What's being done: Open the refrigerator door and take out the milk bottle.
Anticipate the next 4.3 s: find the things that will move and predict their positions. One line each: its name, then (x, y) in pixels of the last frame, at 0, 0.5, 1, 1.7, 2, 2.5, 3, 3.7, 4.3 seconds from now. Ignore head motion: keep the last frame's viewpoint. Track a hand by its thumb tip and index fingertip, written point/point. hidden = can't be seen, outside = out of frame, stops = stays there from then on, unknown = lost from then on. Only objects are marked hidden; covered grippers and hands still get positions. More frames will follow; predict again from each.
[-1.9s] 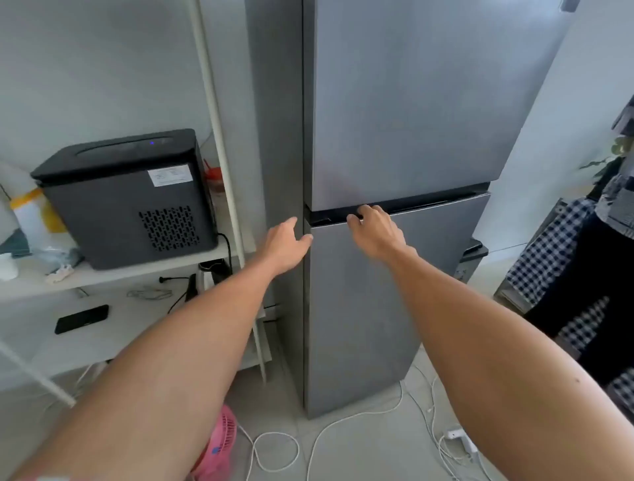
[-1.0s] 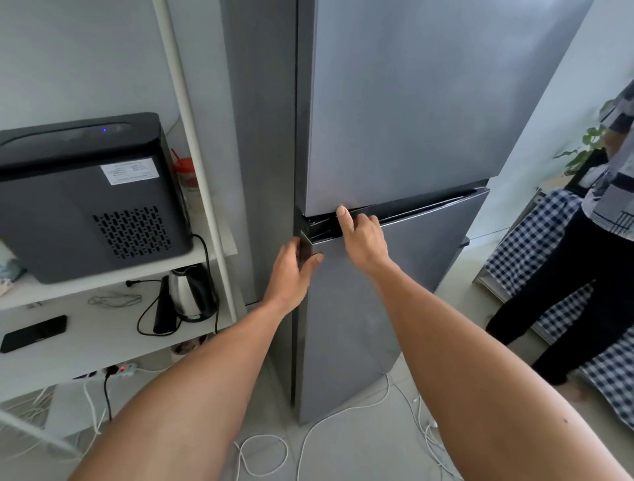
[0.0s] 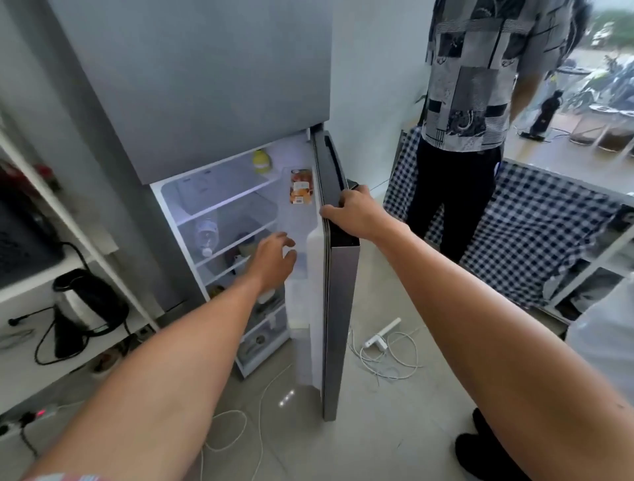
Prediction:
grey lower refrigerator door: (327, 273) (368, 249) (366, 236) (363, 230) (363, 230) (368, 243) (350, 275) (263, 281) (260, 250)
white plastic milk bottle: (302, 293) (302, 293) (302, 293) (385, 278) (375, 284) (360, 275) (291, 286) (169, 275) (141, 255)
blue bottle cap: hidden (396, 245) (396, 245) (394, 244) (360, 256) (354, 233) (286, 235) (130, 221) (99, 196)
left hand: (293, 251)/(291, 245) (381, 250)/(381, 244) (386, 238)/(386, 237) (382, 264)/(398, 279) (356, 270)/(364, 274) (337, 245)/(350, 267) (264, 242)/(271, 254) (128, 232)/(142, 258) (94, 219)/(98, 242)
right hand: (323, 208)/(340, 209) (446, 201)/(444, 202) (457, 184)/(462, 190) (453, 186)/(463, 191) (453, 186)/(461, 191) (455, 185)/(460, 191) (387, 218)/(395, 225) (223, 227)/(232, 231) (196, 218)/(178, 192)

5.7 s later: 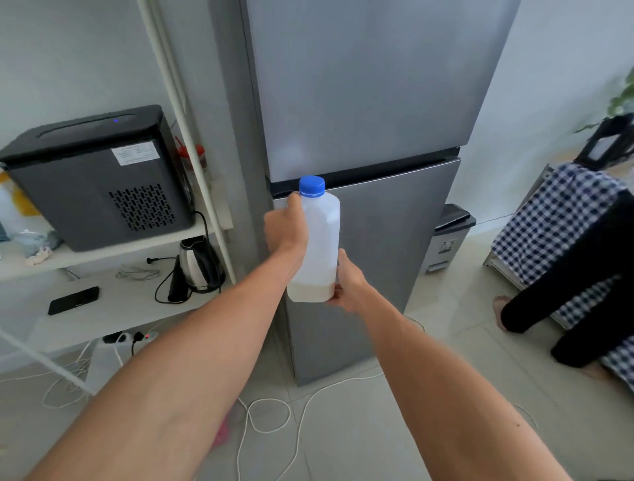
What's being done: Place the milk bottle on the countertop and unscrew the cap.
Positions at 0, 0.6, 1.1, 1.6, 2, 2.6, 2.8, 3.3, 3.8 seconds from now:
white plastic milk bottle: (314, 244) (456, 284) outside hidden hidden hidden hidden hidden hidden
blue bottle cap: (312, 185) (493, 224) outside hidden hidden hidden hidden hidden hidden
left hand: (299, 197)/(292, 223) (463, 227)/(445, 251) outside unknown
right hand: (338, 253)/(320, 266) (485, 307)/(454, 312) outside unknown

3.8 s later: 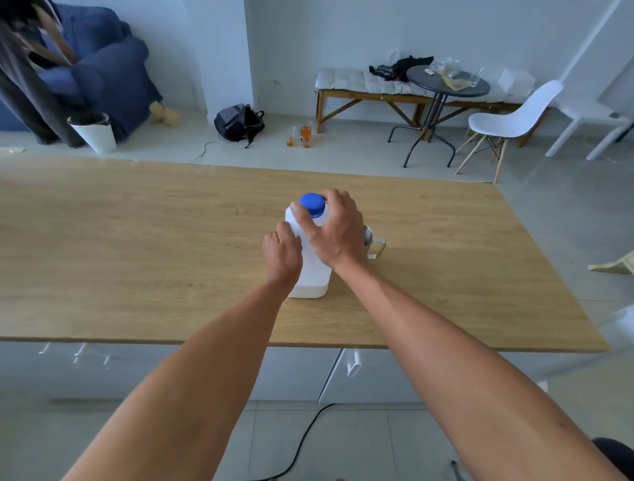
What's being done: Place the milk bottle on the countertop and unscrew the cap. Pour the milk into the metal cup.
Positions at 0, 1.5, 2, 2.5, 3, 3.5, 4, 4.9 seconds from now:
white plastic milk bottle: (310, 251) (309, 251) (311, 251) (313, 250) (312, 248) (313, 247) (313, 248) (297, 259)
blue bottle cap: (313, 204) (306, 207) (309, 202) (359, 232) (351, 294) stops
metal cup with handle: (363, 243) (363, 243) (363, 243) (363, 243) (363, 243) (363, 243) (351, 250) (351, 255)
left hand: (286, 230)/(288, 246) (281, 241)/(288, 241) (283, 234)/(291, 243) (282, 237)/(288, 245) (282, 234)/(294, 245) (284, 232)/(297, 245) (285, 231)/(295, 244) (317, 204)/(302, 224)
right hand: (299, 204)/(319, 208) (310, 211)/(289, 195) (305, 210)/(304, 206) (348, 240)/(354, 227) (340, 302)/(348, 289) (384, 244)/(384, 235) (375, 255)/(371, 261) (362, 264)/(362, 266)

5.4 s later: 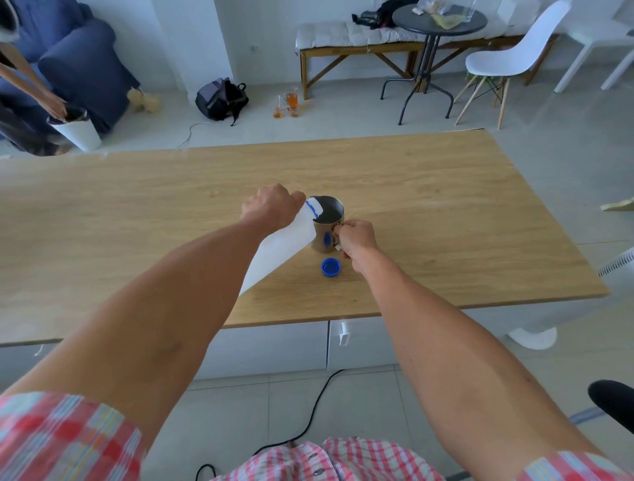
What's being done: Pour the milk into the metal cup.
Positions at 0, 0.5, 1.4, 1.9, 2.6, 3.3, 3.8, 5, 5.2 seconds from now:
white plastic milk bottle: (263, 243) (262, 238) (259, 234) (257, 232) stops
left hand: (293, 194)/(281, 214) (296, 193)/(285, 210) (296, 191)/(284, 205) (299, 190)/(286, 202) stops

